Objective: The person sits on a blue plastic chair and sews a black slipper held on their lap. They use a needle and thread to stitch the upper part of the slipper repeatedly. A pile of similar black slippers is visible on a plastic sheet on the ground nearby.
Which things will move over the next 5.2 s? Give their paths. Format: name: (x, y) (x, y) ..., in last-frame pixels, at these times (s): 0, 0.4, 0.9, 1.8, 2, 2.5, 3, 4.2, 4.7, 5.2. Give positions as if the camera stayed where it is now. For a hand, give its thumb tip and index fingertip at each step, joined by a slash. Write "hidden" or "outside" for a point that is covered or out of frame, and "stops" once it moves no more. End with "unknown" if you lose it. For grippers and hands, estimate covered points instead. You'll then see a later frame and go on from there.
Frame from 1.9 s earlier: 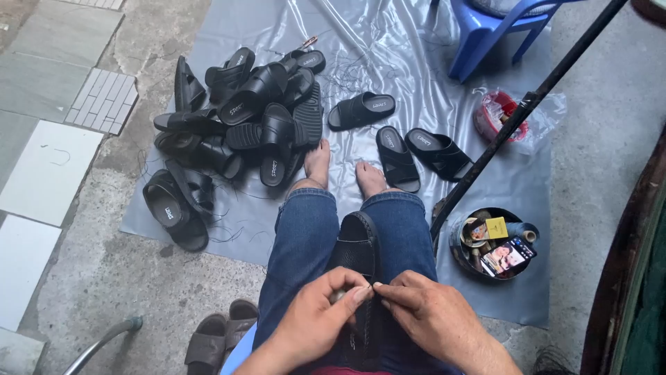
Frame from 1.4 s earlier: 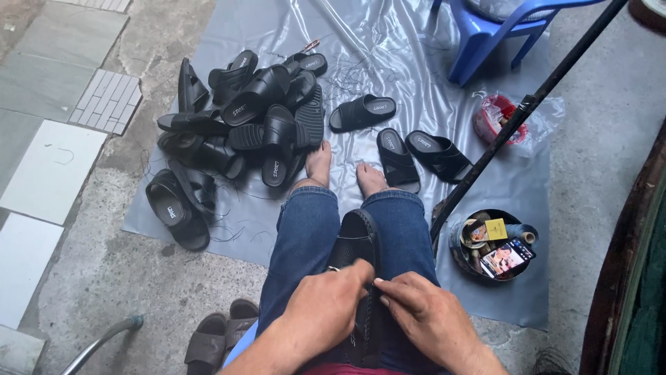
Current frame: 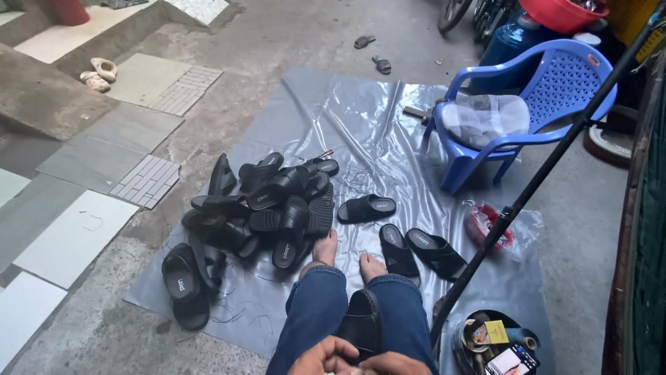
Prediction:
black cross-strap slipper: (360, 331) (348, 354) (349, 360) (357, 357) (359, 358) (360, 347) (357, 359) (366, 353) (363, 345) (361, 339)
sewing awl with hooked needle: hidden outside (393, 374) (406, 374) (407, 372) (405, 374) (384, 360) (387, 359) (387, 359) (381, 353)
thin dark sewing thread: hidden hidden hidden (373, 363) (370, 359) (366, 354) (362, 347) (370, 346) stops
left hand: (355, 363)/(357, 361) (331, 372)/outside outside (363, 374)/(357, 357) (355, 362)/(365, 353) (345, 370)/(352, 368) (348, 366)/(345, 346) (377, 371)/(377, 364) (375, 369)/(377, 366) (372, 365)/(373, 365)
right hand: (368, 369)/(362, 372) (633, 344)/(633, 344) outside/(381, 368) (387, 373)/(381, 368) (388, 368)/(384, 365) outside/(388, 370) outside/(380, 360) outside/(387, 357) (405, 374)/(383, 357) (393, 366)/(382, 357)

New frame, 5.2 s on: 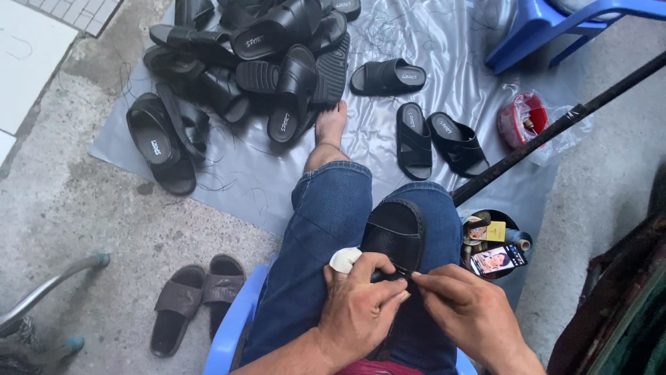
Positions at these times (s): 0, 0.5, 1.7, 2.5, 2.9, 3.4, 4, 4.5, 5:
black cross-strap slipper: (392, 262) (394, 238) (385, 277) (387, 287) (384, 285) (381, 279) (382, 284) (408, 300) (382, 283)
sewing awl with hooked needle: (411, 276) hidden (410, 280) (433, 292) (444, 298) (425, 306) (437, 301) (446, 296) (445, 301)
thin dark sewing thread: (400, 270) hidden (396, 273) (412, 279) (396, 285) (393, 280) (407, 287) (422, 295) (407, 284)
left hand: (405, 296)/(404, 293) (384, 277)/(377, 276) (388, 284)/(377, 266) (401, 273)/(398, 272) (375, 300)/(382, 269) (382, 311)/(384, 279) (368, 311)/(358, 311) outside (389, 294)/(398, 283)
right hand: (424, 293)/(413, 281) (414, 277)/(410, 273) (421, 297)/(409, 281) (470, 320)/(444, 282) (421, 297)/(420, 300) (402, 301)/(389, 292) (602, 274)/(600, 243) (426, 291)/(428, 286) (424, 293)/(421, 287)

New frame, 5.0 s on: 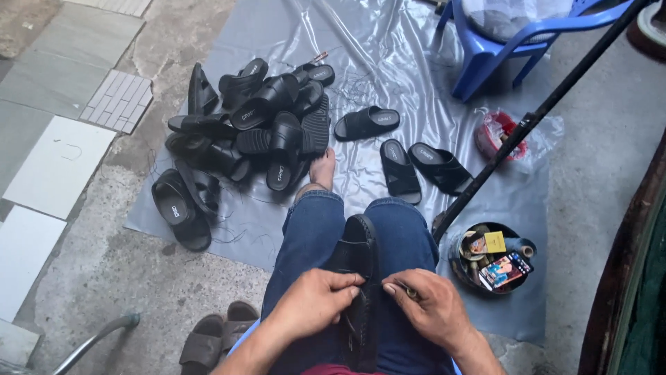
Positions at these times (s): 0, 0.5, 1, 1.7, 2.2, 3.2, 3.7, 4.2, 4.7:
black cross-strap slipper: (359, 289) (358, 276) (353, 291) (362, 282) (363, 279) (355, 271) (359, 279) (362, 282) (363, 290)
sewing awl with hooked needle: (408, 292) (396, 303) (383, 282) stops
thin dark sewing thread: (373, 281) (364, 278) (355, 275) (369, 278) (365, 274) (358, 269) (362, 275) (373, 283) (366, 276)
left hand: (355, 290)/(366, 283) (343, 302)/(354, 289) (311, 271)/(308, 255) (368, 292)/(364, 281) (372, 291)/(372, 287) (369, 289)/(372, 287) (363, 293)/(360, 291) (366, 293)/(374, 290) (358, 285)/(348, 271)
right hand: (387, 287)/(387, 284) (378, 307)/(372, 294) (403, 300)/(382, 279) (405, 295)/(379, 278) (406, 296)/(381, 277) (398, 286)/(380, 275) (387, 290)/(380, 278) stops

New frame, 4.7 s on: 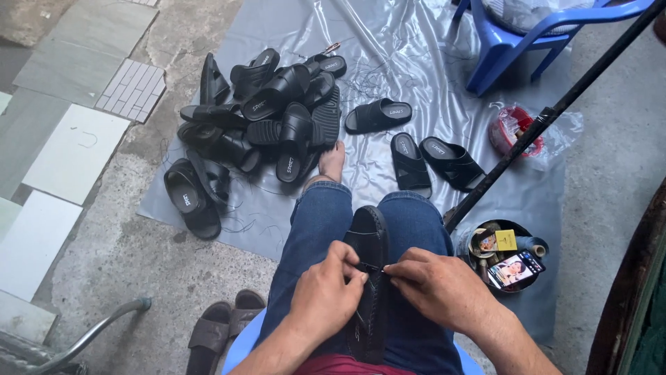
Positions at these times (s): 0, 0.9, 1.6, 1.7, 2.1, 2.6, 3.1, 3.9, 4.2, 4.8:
black cross-strap slipper: (367, 281) (363, 286) (363, 250) (365, 247) (357, 272) (355, 271) (356, 270) (356, 271) (359, 273) (361, 263)
sewing awl with hooked needle: (385, 272) (433, 293) (379, 285) (371, 284) (653, 251) (415, 272) (429, 272) (402, 278) (410, 281) (405, 292)
thin dark sewing thread: (370, 268) (374, 272) hidden hidden hidden (371, 268) (371, 269) (360, 266) (365, 272) (376, 283)
left hand: (363, 276)/(353, 262) (356, 266)/(355, 268) (354, 287)/(354, 265) (356, 279)/(351, 265) (320, 277)/(327, 287) (341, 309)/(339, 310) (194, 311)/(218, 329) (319, 303)/(316, 284) (295, 344)/(313, 349) (373, 293)/(362, 275)
right hand: (394, 282)/(386, 270) (406, 302)/(409, 256) (377, 289)/(363, 282) (363, 286)/(359, 280) outside (399, 272)/(401, 264) (405, 272)/(404, 271) (391, 284)/(393, 263) (392, 283)/(394, 283) (388, 290)/(386, 288)

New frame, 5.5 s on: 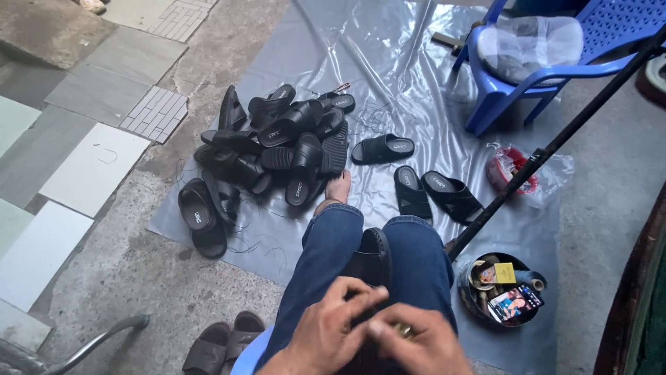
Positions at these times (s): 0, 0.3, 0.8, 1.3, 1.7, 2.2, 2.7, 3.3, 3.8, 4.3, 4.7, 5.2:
black cross-strap slipper: (369, 276) (359, 299) (365, 292) (367, 290) (369, 289) (368, 288) (369, 281) (365, 275) (367, 273) (364, 308) (370, 317) (372, 304)
sewing awl with hooked needle: (401, 329) (396, 314) (389, 292) (389, 288) (388, 289) (388, 288) (396, 285) (390, 282) (390, 279) (391, 289) stops
thin dark sewing thread: (377, 294) (375, 292) (370, 289) (371, 284) (369, 282) (369, 283) (368, 279) (365, 278) (369, 276) (360, 320) (371, 327) (373, 288)
left hand: (372, 318)/(375, 287) (146, 244)/(157, 242) (370, 307)/(355, 292) (375, 300)/(375, 292) (375, 300)/(377, 294) (377, 299)/(377, 295) (382, 299)/(387, 293) (380, 299)/(382, 290) (382, 298)/(383, 289) (347, 320)/(350, 319) (384, 306)/(391, 302) (369, 295)/(359, 275)
right hand: (376, 329)/(372, 330) (443, 303)/(429, 271) (413, 313)/(389, 290) (411, 305)/(388, 285) (411, 304)/(387, 285) (409, 303)/(387, 284) (411, 299)/(395, 280) (407, 291)/(389, 279) (397, 286)/(392, 278) (399, 299)/(390, 284) (398, 300)/(390, 290) (401, 292)/(393, 286)

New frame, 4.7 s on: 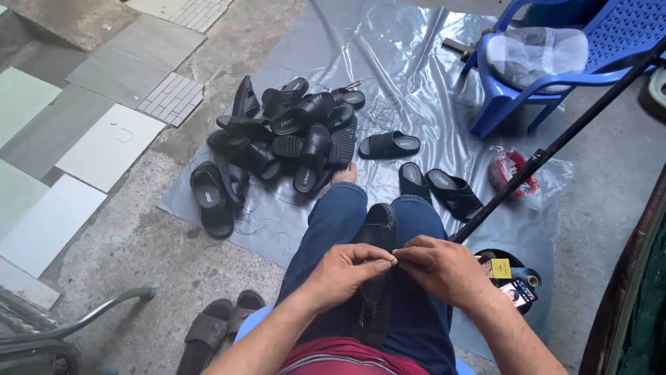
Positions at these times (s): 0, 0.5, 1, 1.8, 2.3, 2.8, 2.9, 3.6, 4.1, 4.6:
black cross-strap slipper: (375, 275) (375, 270) (378, 272) (374, 270) (375, 269) (376, 267) (375, 266) (372, 267) (384, 255) (373, 267)
sewing awl with hooked needle: (396, 257) (394, 255) hidden hidden (428, 261) (420, 263) (413, 263) (417, 258) stops
thin dark sewing thread: (375, 286) (377, 255) (373, 262) (387, 257) (388, 262) (387, 259) (383, 257) hidden hidden (385, 255)
left hand: (388, 265)/(394, 262) (373, 261)/(365, 243) (374, 259)/(367, 243) (381, 252)/(378, 248) (377, 256)/(371, 252) (377, 265)/(374, 247) (372, 268)/(370, 248) (363, 261)/(356, 269) (375, 282)/(380, 295) (383, 260)/(373, 259)
right hand: (401, 265)/(393, 257) (404, 259)/(396, 254) (402, 254)/(399, 254) (432, 276)/(406, 253) (404, 262)/(402, 254) (402, 257)/(404, 267) (397, 259)/(389, 263) (548, 211)/(545, 195) (403, 249)/(403, 247) (400, 254)/(396, 250)

